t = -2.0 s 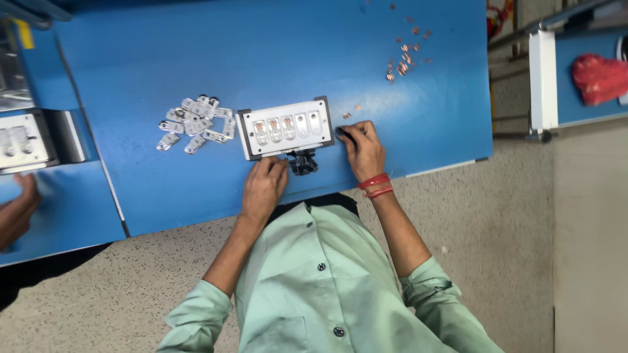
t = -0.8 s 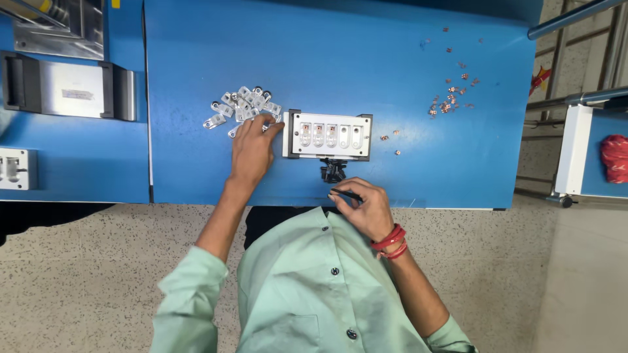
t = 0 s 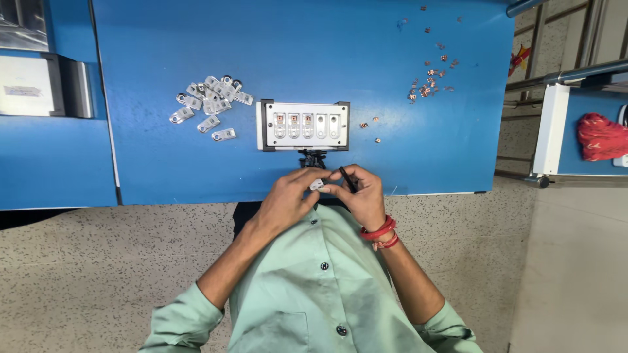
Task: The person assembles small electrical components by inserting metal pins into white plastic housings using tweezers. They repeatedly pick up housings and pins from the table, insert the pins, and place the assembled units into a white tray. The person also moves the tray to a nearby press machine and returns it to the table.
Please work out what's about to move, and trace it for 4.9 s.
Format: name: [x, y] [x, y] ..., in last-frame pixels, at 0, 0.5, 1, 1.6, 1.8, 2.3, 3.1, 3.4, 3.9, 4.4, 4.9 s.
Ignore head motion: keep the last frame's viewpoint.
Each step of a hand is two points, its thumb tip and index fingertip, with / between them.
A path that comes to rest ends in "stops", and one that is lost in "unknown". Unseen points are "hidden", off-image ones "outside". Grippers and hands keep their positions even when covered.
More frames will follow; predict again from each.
black tweezers: [347, 179] [350, 182] [337, 200] [334, 190] [363, 182] [403, 174] [383, 146] [347, 185] [340, 196] [336, 193] [332, 177]
white plastic housing: [317, 184] [311, 182] [306, 180] [307, 168] [322, 130] stops
white plastic housing: [224, 134] [224, 134] [224, 134] [224, 134] [224, 134] [224, 134] [224, 134] [224, 134] [224, 134] [224, 134] [307, 184]
left hand: [319, 193]/[330, 172] [324, 190]/[333, 166] [312, 186]/[320, 170] [305, 174]/[317, 156] [325, 141]/[320, 121] [316, 136]/[315, 113] [315, 173]/[313, 165] [318, 180]/[323, 172] [321, 190]/[326, 187] [236, 144]/[225, 125] [308, 197]/[310, 174]
right hand: [327, 186]/[332, 178] [331, 184]/[338, 178] [336, 209]/[338, 203] [332, 199]/[334, 194] [359, 186]/[365, 182] [400, 167]/[393, 161] [370, 138]/[377, 134] [333, 187]/[333, 172] [329, 202]/[331, 189] [318, 202]/[330, 191] [299, 189]/[319, 185]

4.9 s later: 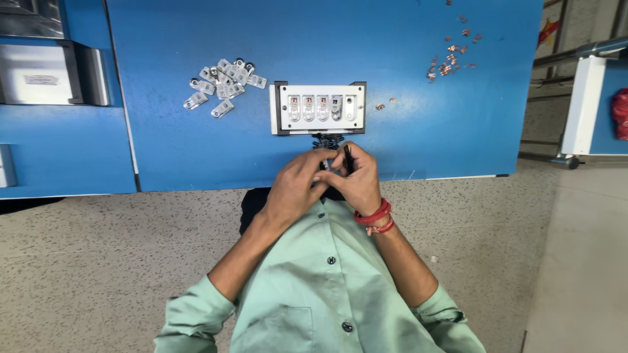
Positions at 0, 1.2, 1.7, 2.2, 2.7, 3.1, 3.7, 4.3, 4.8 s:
black tweezers: [348, 160] [361, 174] [361, 139] [370, 116] [366, 106] [376, 123] [382, 129] [376, 124] [377, 125]
white five-slot tray: [322, 107] [322, 107] [322, 107] [322, 107] [318, 109] [315, 107] [59, 79] [11, 63] [11, 63]
white five-slot tray: [6, 165] [6, 165] [6, 165] [6, 165] [6, 165] [6, 165] [6, 165] [6, 165] outside
white plastic housing: [337, 107] [337, 107] [337, 107] [337, 107] [333, 107] [330, 107] [85, 80] [30, 63] [30, 63]
white plastic housing: [325, 165] [332, 161] [348, 131] [353, 107] [348, 106] [345, 107] [104, 79] [46, 63] [46, 63]
left hand: [325, 180]/[326, 156] [340, 170]/[346, 153] [334, 151]/[336, 121] [339, 102]/[332, 88] [325, 124]/[332, 127] [323, 116]/[323, 112] [62, 79]/[66, 70] [34, 118]/[18, 87] [13, 177]/[1, 127]
right hand: [315, 173]/[336, 168] [354, 177]/[355, 172] [343, 140]/[354, 122] [352, 119]/[361, 97] [345, 118]/[350, 94] [361, 127]/[368, 102] [376, 121]/[383, 110] [372, 88]/[384, 90] [375, 93]/[383, 98]

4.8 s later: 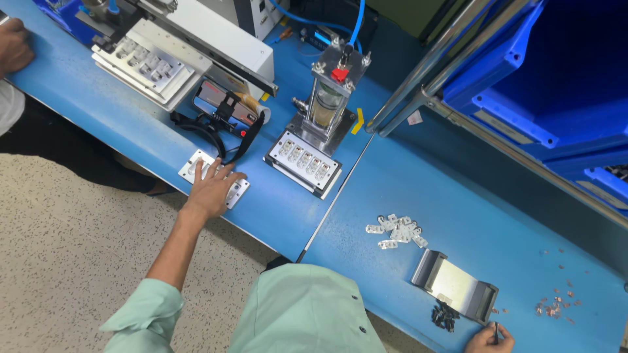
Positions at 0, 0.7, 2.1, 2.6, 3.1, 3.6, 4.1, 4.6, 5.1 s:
black tweezers: [496, 333] [499, 331] [493, 328] [491, 349] [453, 338] outside outside [464, 336] outside
white five-slot tray: [213, 178] [374, 251] [464, 295] stops
white plastic housing: [389, 244] [389, 244] [389, 244] [389, 244] [389, 244] [389, 244] [395, 265] [441, 327] [427, 329]
left hand: [221, 206]/[243, 176] [372, 281]/[395, 234] [445, 339]/[447, 328] [441, 321]/[443, 317] [429, 322]/[426, 307] [432, 336]/[430, 321] [400, 267]/[397, 260] [441, 334]/[451, 321] [432, 337]/[438, 326]
right hand: [504, 309]/[509, 317] [502, 319]/[509, 317] [479, 318]/[487, 319] [478, 337]/[484, 330] [443, 334]/[445, 318] [440, 348]/[443, 332] [433, 346]/[437, 340] [447, 331]/[454, 326] outside

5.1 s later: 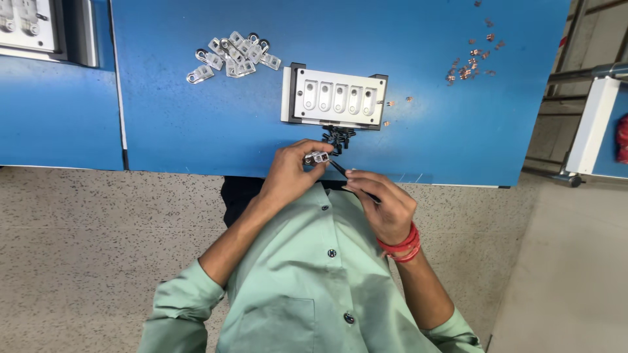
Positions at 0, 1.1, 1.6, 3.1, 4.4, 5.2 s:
black tweezers: [353, 180] [399, 173] [391, 132] [346, 175] [355, 177] [405, 168]
white plastic housing: [316, 158] [309, 95] stops
white plastic housing: [270, 61] [270, 61] [270, 61] [272, 62] [335, 163] [324, 97]
left hand: [324, 164]/[329, 148] [326, 143]/[322, 128] [327, 149]/[325, 139] [273, 74]/[270, 50] [332, 171]/[345, 155] [326, 161]/[327, 147]
right hand: [352, 187]/[355, 181] [390, 168]/[389, 162] [378, 126]/[384, 123] [332, 180]/[332, 169] [355, 188]/[356, 183] [400, 160]/[393, 157]

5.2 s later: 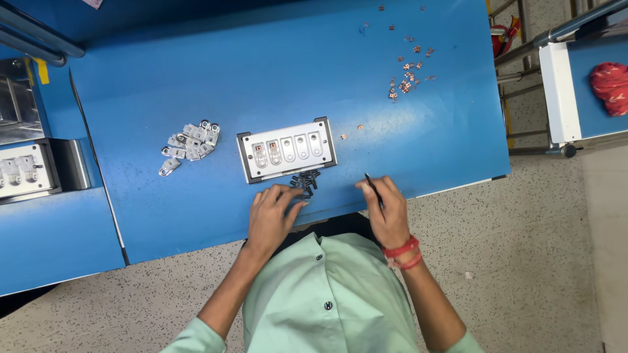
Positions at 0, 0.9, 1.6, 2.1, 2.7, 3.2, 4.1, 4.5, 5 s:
black tweezers: [374, 191] [333, 213] [312, 213] [325, 209] [336, 212] [336, 214] [368, 208] [368, 210] [375, 169]
white plastic housing: [169, 167] [169, 167] [169, 167] [219, 186] [294, 205] [298, 196] [295, 146] [289, 149] [289, 147]
left hand: [302, 205]/[299, 192] [306, 208]/[310, 204] [299, 213]/[299, 208] [227, 182]/[216, 184] [306, 208]/[305, 192] [302, 202]/[306, 181] [301, 158]/[294, 134] [293, 164]/[286, 137] [307, 205]/[304, 194]
right hand: [366, 185]/[360, 183] [319, 209]/[315, 198] [314, 209]/[302, 199] [310, 218]/[311, 207] [333, 218]/[327, 209] [328, 221]/[325, 211] [358, 207]/[355, 196] [357, 208]/[355, 198] [357, 171]/[364, 169]

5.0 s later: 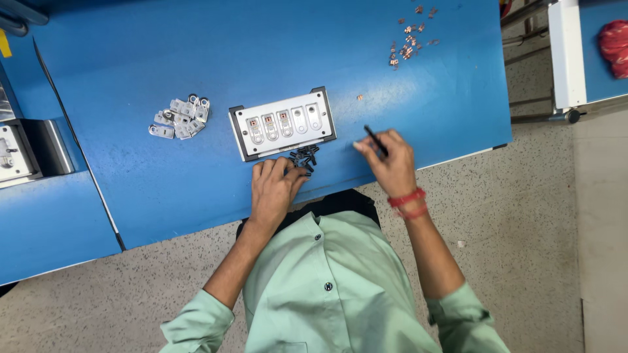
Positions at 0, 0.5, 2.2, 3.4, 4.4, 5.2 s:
black tweezers: [376, 141] [362, 137] hidden [317, 164] [313, 185] [420, 140]
white plastic housing: [162, 131] [162, 131] hidden [292, 181] [285, 179] [297, 120]
small copper contact: [359, 96] [338, 139] hidden hidden hidden hidden
left hand: [306, 181]/[302, 170] [290, 189]/[290, 178] [221, 138]/[231, 135] [297, 186]/[294, 166] [288, 187]/[295, 166] [298, 155]/[303, 144]
right hand: [357, 144]/[364, 142] [341, 141]/[340, 138] [231, 128]/[234, 123] [295, 184]/[307, 176] [305, 192]/[309, 183] [412, 136]/[406, 133]

